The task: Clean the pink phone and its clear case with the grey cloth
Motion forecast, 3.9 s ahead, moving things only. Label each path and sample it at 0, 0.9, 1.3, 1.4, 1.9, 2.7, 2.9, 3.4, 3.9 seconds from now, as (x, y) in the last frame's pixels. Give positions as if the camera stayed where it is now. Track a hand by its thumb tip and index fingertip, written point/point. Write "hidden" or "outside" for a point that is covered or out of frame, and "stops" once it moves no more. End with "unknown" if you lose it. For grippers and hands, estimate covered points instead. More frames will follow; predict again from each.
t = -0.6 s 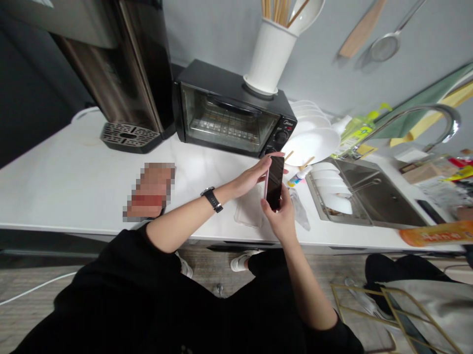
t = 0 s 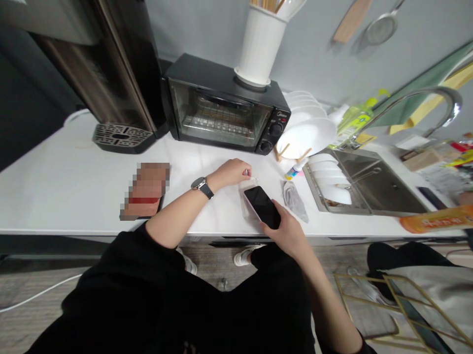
pink phone: (262, 206) (252, 197) (254, 202) (252, 200) (256, 203) (254, 200) stops
right hand: (262, 221)/(272, 199) (246, 207)/(266, 193) (246, 211)/(259, 203) (243, 211)/(258, 202) (255, 226)/(260, 193) (255, 223)/(258, 198) (251, 223)/(256, 199) (253, 219)/(258, 197) (256, 216)/(260, 192)

